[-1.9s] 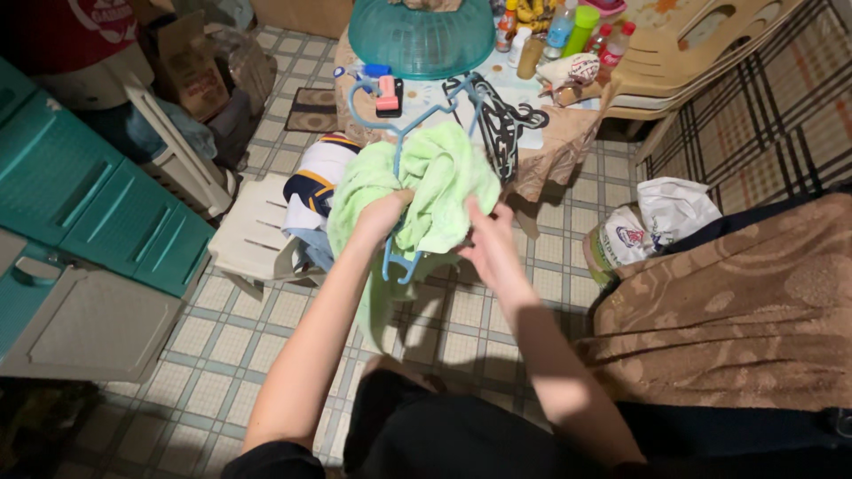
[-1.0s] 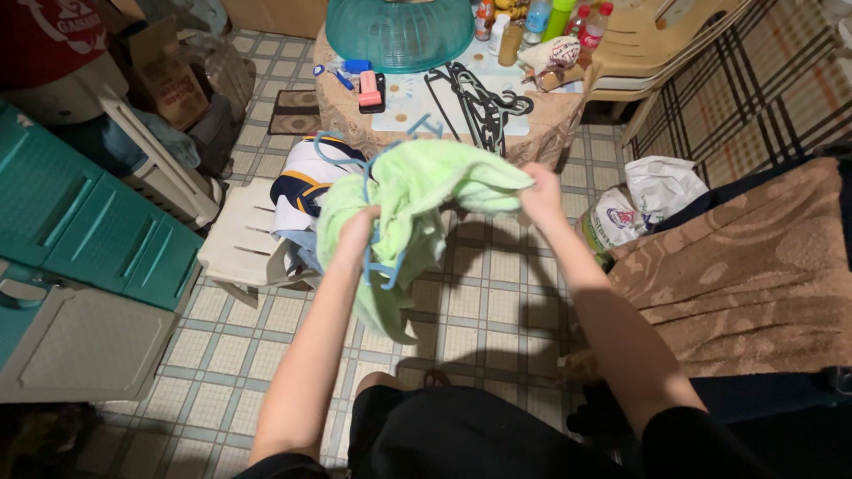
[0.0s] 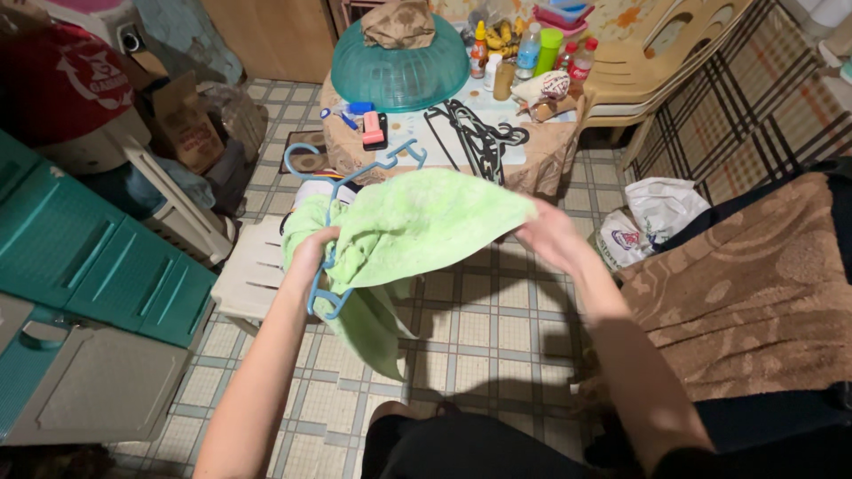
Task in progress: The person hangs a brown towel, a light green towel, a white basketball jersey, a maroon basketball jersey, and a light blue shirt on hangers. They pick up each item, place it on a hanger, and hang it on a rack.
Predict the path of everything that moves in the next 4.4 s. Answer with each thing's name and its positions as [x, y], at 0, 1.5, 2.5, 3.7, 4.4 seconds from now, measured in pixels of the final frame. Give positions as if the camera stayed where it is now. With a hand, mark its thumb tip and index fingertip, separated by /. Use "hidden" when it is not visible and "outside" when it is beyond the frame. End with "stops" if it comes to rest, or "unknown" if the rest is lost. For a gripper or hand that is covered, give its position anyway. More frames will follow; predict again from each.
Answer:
light green towel: [399, 229] [407, 239] [421, 248] [426, 249] [430, 246]
blue plastic hanger: [335, 197] [359, 206] [373, 207] [374, 213] [368, 209]
left hand: [342, 231]/[359, 228] [359, 225]/[364, 228] [377, 229]/[384, 234] [380, 236]/[384, 241] [373, 232]/[376, 232]
right hand: [524, 213]/[515, 195] [518, 187]/[503, 165] [522, 215]/[517, 202] [531, 214]/[531, 204] [520, 220]/[518, 205]

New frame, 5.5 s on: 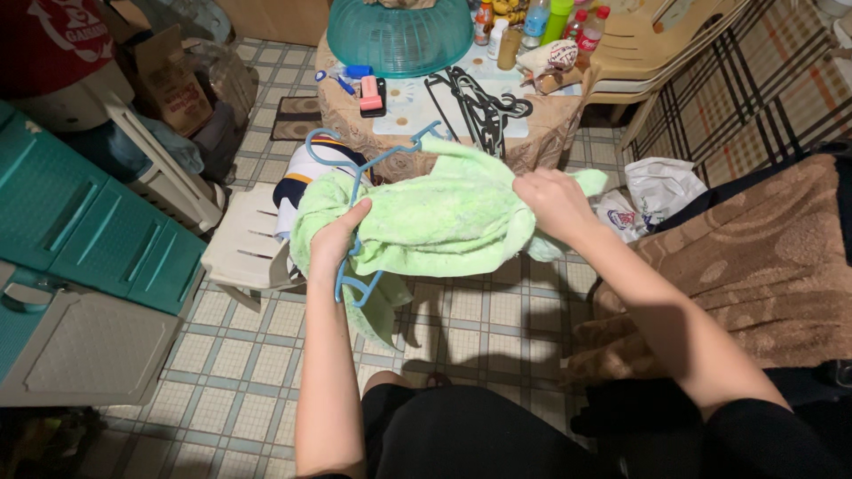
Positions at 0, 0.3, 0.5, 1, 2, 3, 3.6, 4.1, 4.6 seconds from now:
light green towel: [426, 221] [424, 221] [421, 219] [415, 212] [422, 205] [417, 203] [421, 225] [441, 233] [430, 220]
blue plastic hanger: [361, 180] [360, 178] [356, 176] [342, 170] [365, 180] [395, 118] [439, 131] [436, 133] [406, 122]
left hand: [365, 203]/[366, 203] [366, 203]/[367, 199] [363, 202]/[366, 199] [347, 200]/[348, 193] [361, 211]/[361, 201] [390, 155]/[386, 131] [411, 179]/[412, 158] [401, 183]/[402, 162] [380, 172]/[381, 160]
right hand: [527, 201]/[524, 195] [516, 195]/[505, 188] [520, 199]/[490, 184] [498, 186]/[501, 185] [539, 156]/[524, 138] [509, 290]/[511, 262] [439, 154]/[415, 167] [502, 155]/[462, 154] [528, 152]/[490, 159]

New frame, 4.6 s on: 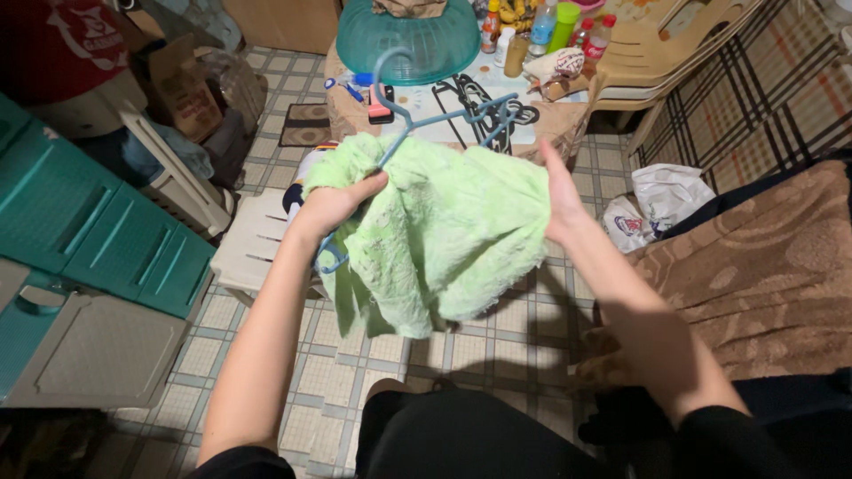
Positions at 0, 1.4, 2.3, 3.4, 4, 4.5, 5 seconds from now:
light green towel: [433, 226] [440, 246] [491, 241] [497, 231] [485, 224] [505, 249] [550, 261]
blue plastic hanger: [410, 129] [481, 160] [517, 109] [534, 78] [528, 58] [520, 128] [693, 200]
left hand: [384, 179]/[385, 167] [430, 209]/[431, 196] [409, 161]/[405, 162] [405, 163]/[414, 150] [408, 184]/[360, 151] [474, 192]/[475, 200] [566, 316]/[584, 264]
right hand: [530, 159]/[493, 166] [521, 169]/[518, 168] [559, 132]/[566, 139] [575, 99]/[581, 100] [577, 82]/[583, 83] [554, 126]/[571, 118] [687, 227]/[678, 217]

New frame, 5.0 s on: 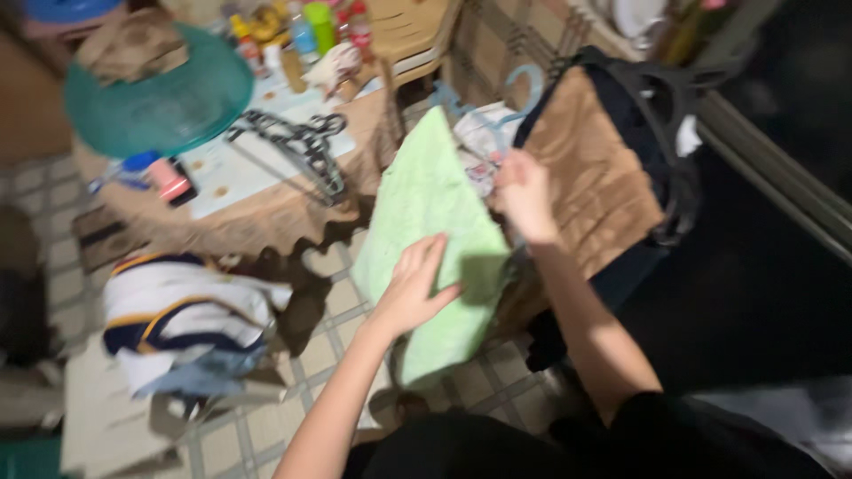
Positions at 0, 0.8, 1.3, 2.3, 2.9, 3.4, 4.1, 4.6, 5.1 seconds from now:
light green towel: [433, 239] [573, 192] [570, 188] [564, 179] stops
blue plastic hanger: [495, 140] [683, 97] hidden hidden hidden hidden hidden [638, 118] [638, 118]
white basketball jersey: [186, 317] [186, 317] [186, 317] [186, 317] [205, 297] [105, 333] [319, 304] [417, 283] [275, 308]
dark gray plastic hanger: [286, 144] [286, 144] [286, 144] [285, 136] [318, 119] [339, 210] [234, 149] [332, 127] [454, 175]
left hand: [454, 289]/[444, 237] [374, 313]/[367, 300] [226, 318]/[193, 305] [193, 349]/[179, 314] [153, 322]/[148, 313] outside [196, 194]/[118, 177] [290, 284]/[301, 264] [201, 232]/[226, 205]
right hand: [503, 163]/[492, 158] [688, 92]/[679, 94] unknown

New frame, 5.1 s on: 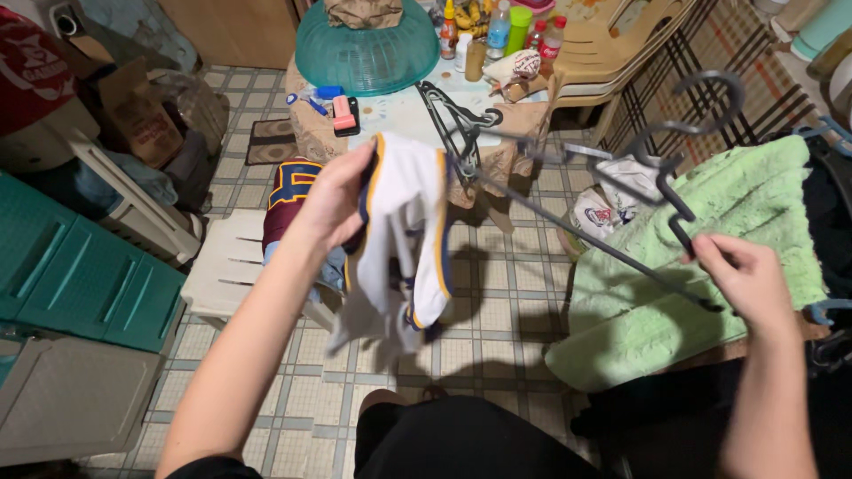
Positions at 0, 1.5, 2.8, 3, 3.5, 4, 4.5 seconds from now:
white basketball jersey: [397, 239] [402, 256] [412, 263] [412, 266] [434, 278] [448, 272] [435, 277]
dark gray plastic hanger: [619, 193] [543, 200] [526, 170] [534, 160] [454, 167] [442, 164] [402, 174]
left hand: [373, 152]/[397, 139] [394, 175]/[384, 160] [420, 178]/[401, 179] [409, 175]/[394, 174] [350, 213]/[341, 221] [347, 215]/[342, 226] [324, 217]/[316, 233]
right hand: [694, 245]/[686, 251] [625, 221]/[619, 238] [544, 206]/[558, 194] [443, 258]/[464, 233] [531, 223]/[551, 203] [557, 188]/[614, 163] [549, 181]/[560, 166]

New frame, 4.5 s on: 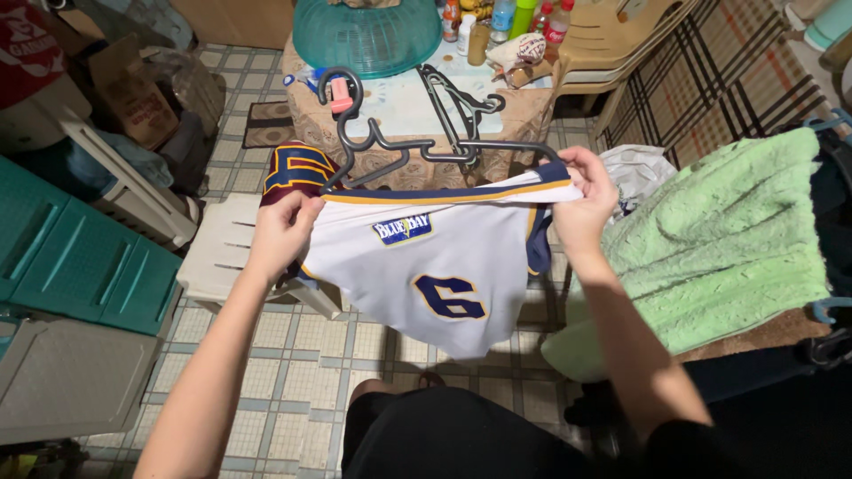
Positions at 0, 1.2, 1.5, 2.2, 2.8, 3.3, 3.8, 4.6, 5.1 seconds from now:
white basketball jersey: [433, 263] [417, 262] [439, 254] [411, 213] [446, 237] [470, 262] [573, 221] [630, 198] [510, 281]
dark gray plastic hanger: [399, 157] [426, 141] [437, 126] [429, 104] [432, 125] [457, 186] [693, 157] [660, 116] [554, 227]
left hand: [319, 201]/[311, 217] [338, 156]/[315, 165] [349, 173]/[337, 170] [320, 110]/[318, 126] [405, 155]/[431, 167] [495, 215]/[501, 200] [416, 247]/[425, 206] [528, 225]/[533, 203] [495, 249]/[506, 240]
right hand: [550, 166]/[561, 150] [557, 192]/[547, 191] [563, 141]/[558, 125] [515, 144]/[518, 141] [493, 130]/[502, 103] [541, 227]/[545, 212] [756, 220]/[738, 221] [608, 244]/[616, 225] [595, 251]/[635, 217]

